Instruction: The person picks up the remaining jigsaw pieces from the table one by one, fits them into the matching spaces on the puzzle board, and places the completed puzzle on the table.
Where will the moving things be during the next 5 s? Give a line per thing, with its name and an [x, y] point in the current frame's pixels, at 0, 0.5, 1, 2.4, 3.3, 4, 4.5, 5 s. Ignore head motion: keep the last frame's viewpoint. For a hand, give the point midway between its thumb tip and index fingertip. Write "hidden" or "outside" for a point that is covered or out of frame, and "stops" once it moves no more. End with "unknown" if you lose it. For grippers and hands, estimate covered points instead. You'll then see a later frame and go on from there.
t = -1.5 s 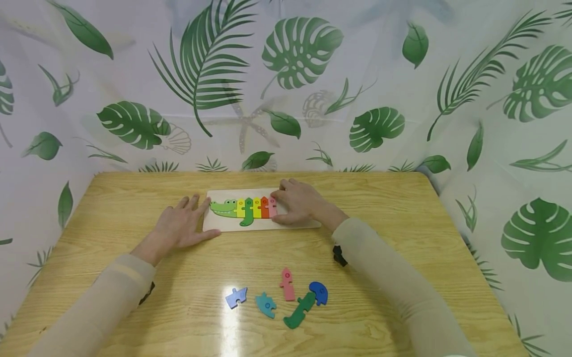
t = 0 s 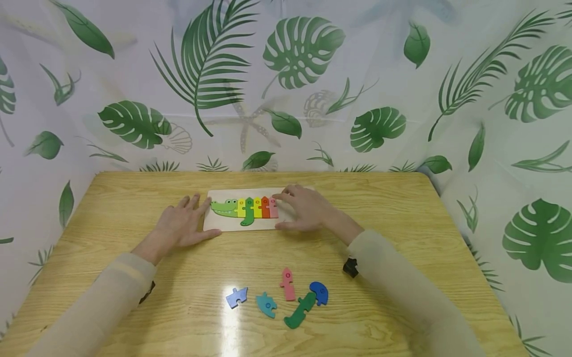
right hand: [284, 208] [287, 213] [290, 223] [292, 257] [293, 272] stops

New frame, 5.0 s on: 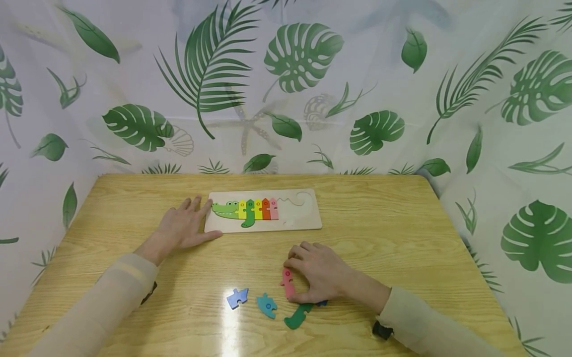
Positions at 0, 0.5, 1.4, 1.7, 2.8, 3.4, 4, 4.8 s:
dark pink puzzle piece: [289, 284] [289, 283] [288, 278] [288, 273] [287, 253] [287, 246] [286, 237] [284, 224]
right hand: [296, 274] [296, 272] [295, 267] [295, 263] [295, 246] [295, 240] [293, 231] [292, 221]

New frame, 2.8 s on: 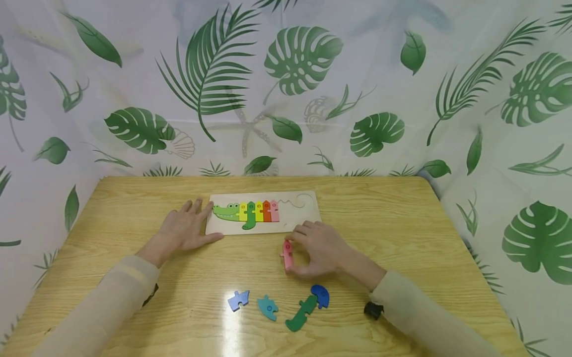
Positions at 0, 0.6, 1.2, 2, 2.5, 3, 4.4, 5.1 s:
dark pink puzzle piece: [288, 255] [288, 247] [286, 239] [285, 226] [286, 222] [286, 218] [286, 212] [284, 209]
right hand: [296, 248] [296, 242] [294, 233] [293, 223] [293, 219] [293, 216] [294, 209] [292, 207]

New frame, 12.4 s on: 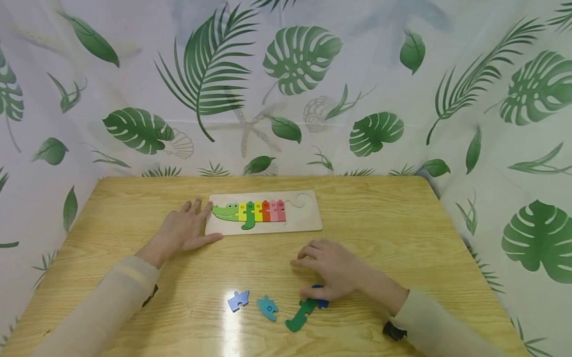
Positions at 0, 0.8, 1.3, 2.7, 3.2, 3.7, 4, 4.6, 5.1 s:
dark green leg puzzle piece: [302, 313] [302, 313] [303, 313] [301, 299] [300, 300] [296, 297] [295, 296] stops
right hand: [303, 270] [307, 290] [309, 295] [310, 279] [309, 279] [304, 277] stops

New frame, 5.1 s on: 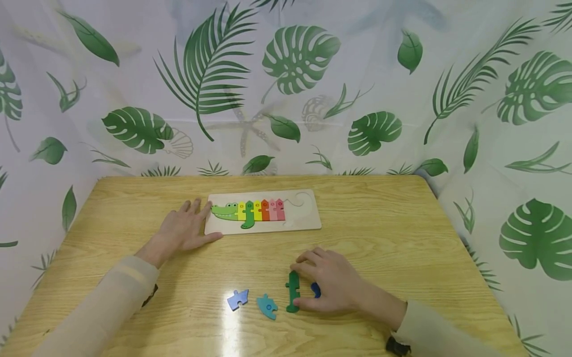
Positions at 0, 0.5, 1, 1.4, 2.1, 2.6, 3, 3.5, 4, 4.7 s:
dark green leg puzzle piece: [294, 292] [295, 291] [294, 292] [294, 291] [295, 287] [296, 279] [297, 267] [298, 254] [297, 244] [294, 233]
right hand: [300, 275] [299, 278] [299, 280] [300, 281] [301, 277] [301, 268] [303, 258] [304, 246] [303, 237] [301, 228]

